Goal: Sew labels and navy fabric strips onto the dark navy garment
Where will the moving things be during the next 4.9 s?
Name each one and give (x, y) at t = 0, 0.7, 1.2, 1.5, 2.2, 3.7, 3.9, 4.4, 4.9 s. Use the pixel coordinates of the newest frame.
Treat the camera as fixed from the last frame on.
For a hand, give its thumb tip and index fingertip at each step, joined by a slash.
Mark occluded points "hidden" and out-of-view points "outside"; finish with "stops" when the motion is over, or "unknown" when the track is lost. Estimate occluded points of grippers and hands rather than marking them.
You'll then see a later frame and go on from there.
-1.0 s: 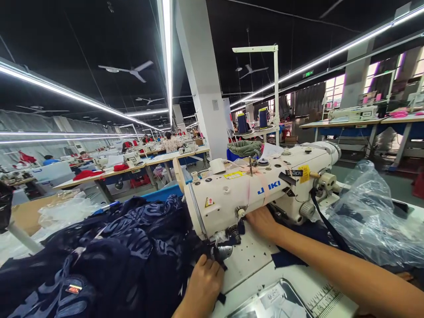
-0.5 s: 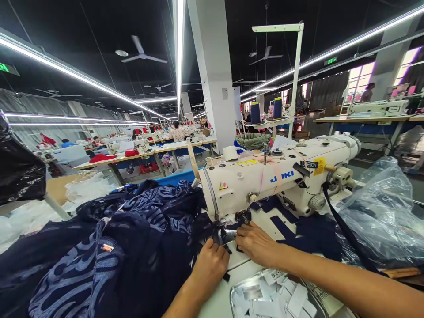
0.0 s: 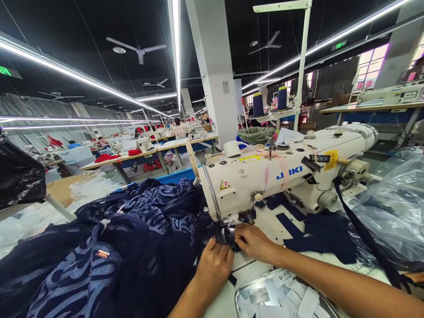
navy fabric strip: (233, 240) (236, 246) (232, 248) (229, 236) stops
left hand: (228, 250)/(230, 257) (230, 252)/(230, 257) (226, 255)/(226, 263) (229, 256)/(235, 261) (228, 248)/(237, 252) (216, 243)/(223, 234) (225, 240)/(227, 245) (226, 241)/(228, 249) (219, 255)/(232, 246)
right hand: (238, 239)/(238, 246) (238, 243)/(237, 252) (246, 255)/(238, 257) (244, 242)/(234, 245) (246, 237)/(232, 239) (238, 246)/(230, 243) (239, 243)/(229, 242) (240, 242)/(234, 245) (241, 242)/(235, 245)

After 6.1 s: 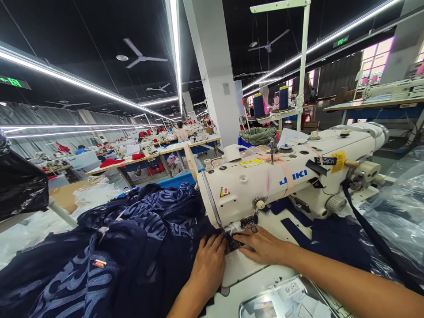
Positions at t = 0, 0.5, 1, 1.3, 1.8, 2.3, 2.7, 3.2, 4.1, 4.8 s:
dark navy patterned garment: (123, 276) (122, 275) (129, 268) (125, 271) (127, 271) (130, 265) (124, 282) outside outside outside
dark navy patterned garment: (159, 216) (159, 216) (159, 216) (159, 216) (159, 216) (159, 216) (159, 216) (159, 216) (145, 252) (96, 304)
left hand: (219, 253)/(229, 242) (221, 248)/(225, 239) (219, 248)/(227, 237) (220, 245)/(225, 240) (222, 241)/(224, 239) (222, 243)/(226, 238) (225, 252)/(229, 239) outside/(221, 307) (174, 253)/(163, 258) outside
right hand: (242, 250)/(234, 242) (252, 258)/(245, 249) (254, 251)/(248, 255) (252, 255)/(245, 255) (248, 251)/(241, 252) (249, 242)/(249, 241) (250, 243)/(248, 241) (251, 243)/(248, 244) (193, 285)/(184, 259) (189, 242)/(192, 223)

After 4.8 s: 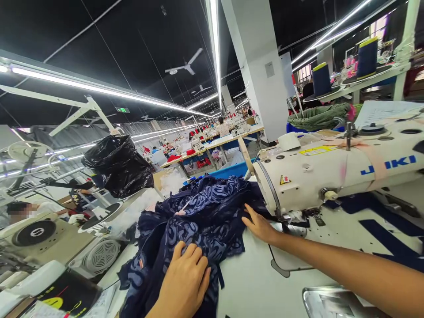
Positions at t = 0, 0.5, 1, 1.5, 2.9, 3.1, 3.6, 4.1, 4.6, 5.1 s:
dark navy patterned garment: (151, 278) (147, 250) stops
dark navy patterned garment: (195, 238) (193, 245) (189, 237) (197, 244) (200, 240) (198, 239) (201, 232) (213, 217) (201, 222) (201, 230)
white printed label: hidden hidden hidden hidden hidden hidden (326, 244) (317, 232) (317, 242) (280, 254)
left hand: (206, 264)/(205, 272) (235, 239)/(242, 244) (235, 230)/(237, 233) (247, 257)/(261, 248) (257, 243)/(265, 241) (255, 241)/(264, 245) (266, 243)/(273, 236) (271, 245)/(280, 251) (277, 235)/(269, 244) (282, 242)/(277, 253)
right hand: (244, 219)/(244, 205) (246, 216)/(244, 221) (248, 215)/(245, 218) (268, 235)/(257, 231) outside/(339, 316) outside (326, 241)/(330, 245) (321, 223)/(324, 232) (322, 235)/(326, 238) (286, 246)/(288, 249)

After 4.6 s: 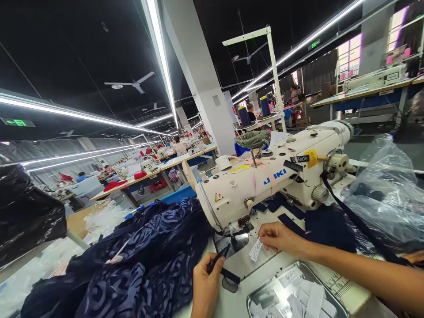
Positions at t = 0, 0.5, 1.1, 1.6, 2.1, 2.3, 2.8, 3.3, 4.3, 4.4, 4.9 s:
dark navy patterned garment: (136, 274) (137, 284) (133, 290) (134, 295) (131, 296) (131, 296) (135, 272) (141, 269) (142, 283) (139, 282) (138, 284)
navy fabric strip: hidden hidden hidden hidden hidden hidden hidden (257, 208) (260, 238) (259, 239) (241, 242)
white printed label: (256, 250) (227, 277) (229, 278) (227, 273) (227, 274) (225, 271) (222, 264) (227, 262) (236, 258) stops
left hand: (224, 256)/(220, 269) (227, 263)/(227, 276) (232, 269)/(229, 278) (231, 268)/(230, 275) (231, 265)/(230, 273) (228, 266)/(228, 270) (221, 265)/(219, 276) (237, 251)/(242, 262) (234, 264)/(237, 276) (235, 263)/(236, 274) (235, 264)/(238, 271)
right hand: (257, 242)/(261, 244) (231, 265)/(234, 268) (231, 264)/(233, 266) (227, 268)/(235, 269) (228, 264)/(235, 268) (230, 250)/(233, 257) (265, 251)/(264, 256) (263, 208)/(262, 209) (267, 251)/(272, 252) (266, 249)/(274, 253) (248, 250)/(247, 252)

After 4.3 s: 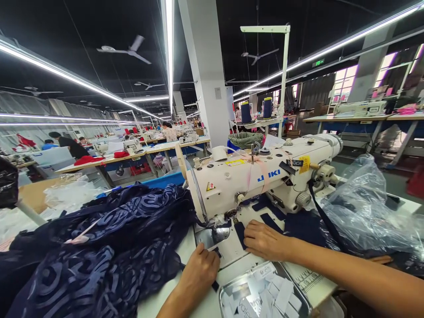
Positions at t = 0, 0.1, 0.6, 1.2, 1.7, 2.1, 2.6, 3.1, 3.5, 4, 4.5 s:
dark navy patterned garment: (106, 269) (102, 268) (101, 270) (99, 272) (100, 270) (100, 270) (98, 275) (102, 273) (104, 271) (106, 271) (108, 269)
navy fabric strip: (240, 234) (240, 234) (222, 236) (217, 245) (221, 250) (220, 251) (214, 254) (216, 237) (216, 236) stops
left hand: (211, 256)/(212, 269) (213, 256)/(212, 267) (213, 257)/(214, 263) (215, 257)/(217, 257) (215, 258)/(217, 259) (215, 257)/(217, 261) (209, 261)/(208, 270) (214, 255)/(224, 259) (213, 252)/(225, 253) (214, 248)/(224, 249) (214, 247)/(222, 249)
right hand: (246, 247)/(250, 248) (245, 245)/(252, 249) (227, 244)/(226, 246) (223, 242)/(222, 249) (223, 244)/(220, 251) (225, 249)/(217, 253) (230, 258)/(221, 260) (232, 241)/(220, 243) (233, 240)/(220, 241) (229, 236)/(217, 237) (229, 234)/(218, 234)

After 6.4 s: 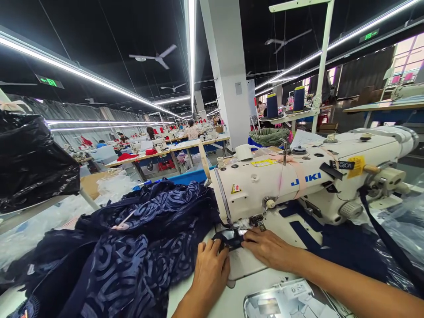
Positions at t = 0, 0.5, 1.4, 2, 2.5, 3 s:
dark navy patterned garment: (138, 258) (138, 251) (138, 254) (138, 253) (143, 252) (145, 252)
left hand: (224, 257)/(231, 251) (231, 251)/(241, 244) (222, 252)/(238, 241) (224, 242)/(226, 232) (225, 241)/(232, 234) (225, 238)/(232, 233)
right hand: (252, 246)/(244, 249) (250, 246)/(246, 249) (249, 249)/(239, 241) (250, 242)/(247, 237) (261, 249)/(254, 250) (259, 253)/(253, 251)

